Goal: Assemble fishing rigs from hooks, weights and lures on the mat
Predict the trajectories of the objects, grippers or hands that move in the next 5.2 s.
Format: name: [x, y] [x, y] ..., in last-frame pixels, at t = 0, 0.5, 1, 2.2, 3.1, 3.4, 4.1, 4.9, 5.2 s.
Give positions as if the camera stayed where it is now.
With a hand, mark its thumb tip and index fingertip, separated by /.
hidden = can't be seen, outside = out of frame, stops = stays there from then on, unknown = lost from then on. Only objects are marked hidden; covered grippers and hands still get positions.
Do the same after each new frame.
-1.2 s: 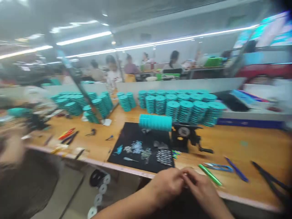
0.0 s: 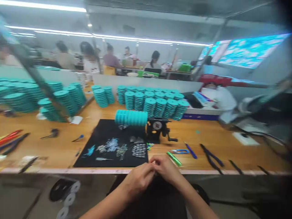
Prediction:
fishing line rig with small teal fitting: [154, 165] [155, 175] [153, 170] [156, 178] [156, 174] [156, 176] [159, 175] stops
left hand: [153, 173]/[157, 178] [155, 176]/[153, 180] [152, 176]/[156, 182] [157, 178]/[152, 182] [155, 178]/[153, 181] [159, 178]/[154, 184] [159, 175]/[154, 183] [159, 174]/[157, 179] [159, 175]/[156, 181]
right hand: [149, 162]/[149, 167] [156, 183]/[155, 184] [154, 167]/[151, 169] [155, 184]/[156, 190] [158, 166]/[157, 168] [157, 186]/[156, 187] [160, 181]/[159, 181] [157, 183]/[156, 184] [156, 186]/[154, 184]

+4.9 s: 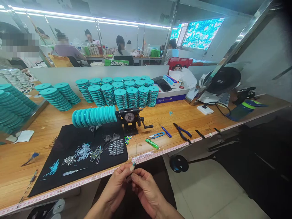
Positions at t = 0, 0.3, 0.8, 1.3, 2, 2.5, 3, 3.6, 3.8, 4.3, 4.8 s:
fishing line rig with small teal fitting: [134, 165] [135, 165] [133, 167] [129, 180] [128, 187] [130, 192] [130, 213] outside outside [127, 215] [126, 197]
left hand: [134, 166]/[134, 170] [134, 167]/[133, 173] [133, 169]/[131, 176] [128, 182]/[125, 189] [129, 188]/[127, 197] [132, 190]/[129, 199] [134, 212]/outside outside outside [76, 173]/[79, 172] [96, 192]/[99, 190]
right hand: [133, 176]/[133, 176] [131, 179]/[131, 177] [133, 179]/[134, 183] [131, 193]/[132, 192] [135, 171]/[128, 186] [128, 193]/[131, 193] [130, 216]/[131, 212] outside outside [127, 213]/[134, 218] [127, 194]/[131, 203]

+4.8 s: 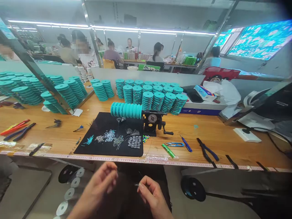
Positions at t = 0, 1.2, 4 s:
fishing line rig with small teal fitting: [137, 186] [124, 208] [124, 188]
needle tool with clear handle: hidden [120, 211] [121, 199]
left hand: [117, 169]/[117, 169] [115, 217]/[125, 202] [119, 198]/[121, 200]
right hand: [139, 183]/[140, 193] [126, 206]/[127, 217] [201, 147]/[205, 151]

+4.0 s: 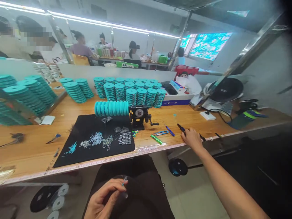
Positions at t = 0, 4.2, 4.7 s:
light blue thread snips: [161, 133] [158, 133] [152, 166]
right hand: [181, 130]/[184, 132] [162, 134]/[161, 136] [154, 158]/[150, 167]

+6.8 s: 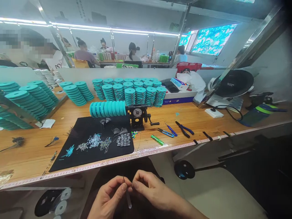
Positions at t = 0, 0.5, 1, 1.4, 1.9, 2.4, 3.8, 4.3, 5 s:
fishing line rig with small teal fitting: [131, 184] [127, 189] [125, 192] [126, 196] [127, 197] [127, 195] [126, 197] [125, 192] [124, 185]
needle tool with clear handle: [128, 197] [123, 205] [120, 210] [121, 214] [121, 217] [123, 213] outside outside [82, 157]
left hand: [128, 183]/[131, 189] [125, 190]/[127, 189] [124, 193]/[122, 195] [125, 197]/[124, 200] [125, 198]/[123, 200] [126, 193]/[127, 194] [125, 200]/[125, 197] [126, 200]/[127, 193] [110, 174]/[112, 171]
right hand: [132, 182]/[133, 188] [131, 186]/[132, 199] [130, 191]/[130, 194] [128, 196]/[130, 201] [129, 197]/[133, 202] [132, 196]/[131, 205] [124, 197]/[128, 200] [126, 190]/[129, 192] [129, 188]/[126, 189]

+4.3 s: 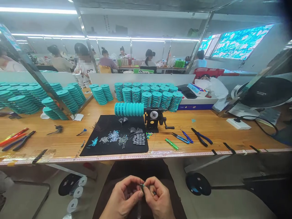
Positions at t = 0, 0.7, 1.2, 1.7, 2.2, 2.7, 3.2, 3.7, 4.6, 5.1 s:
fishing line rig with small teal fitting: [142, 186] [141, 179] [140, 186] [142, 183] [141, 188] [136, 189] [143, 191] [143, 192] [144, 193] [144, 196]
needle tool with clear handle: [139, 207] [107, 148] stops
left hand: [144, 192]/[144, 187] [130, 167]/[130, 165] [139, 184]/[138, 189] [131, 180]/[130, 181] [139, 191]/[141, 190] [131, 191]/[133, 193] [141, 192]/[143, 195] [138, 192]/[141, 191] [141, 194]/[144, 197] [139, 194]/[144, 192]
right hand: [142, 184]/[145, 188] [145, 183]/[143, 184] [141, 190]/[142, 191] [149, 187]/[145, 187] [146, 191]/[144, 194] [146, 186]/[145, 198] [144, 189]/[145, 199] [145, 189]/[145, 201] [145, 189]/[150, 203] [146, 189]/[150, 202]

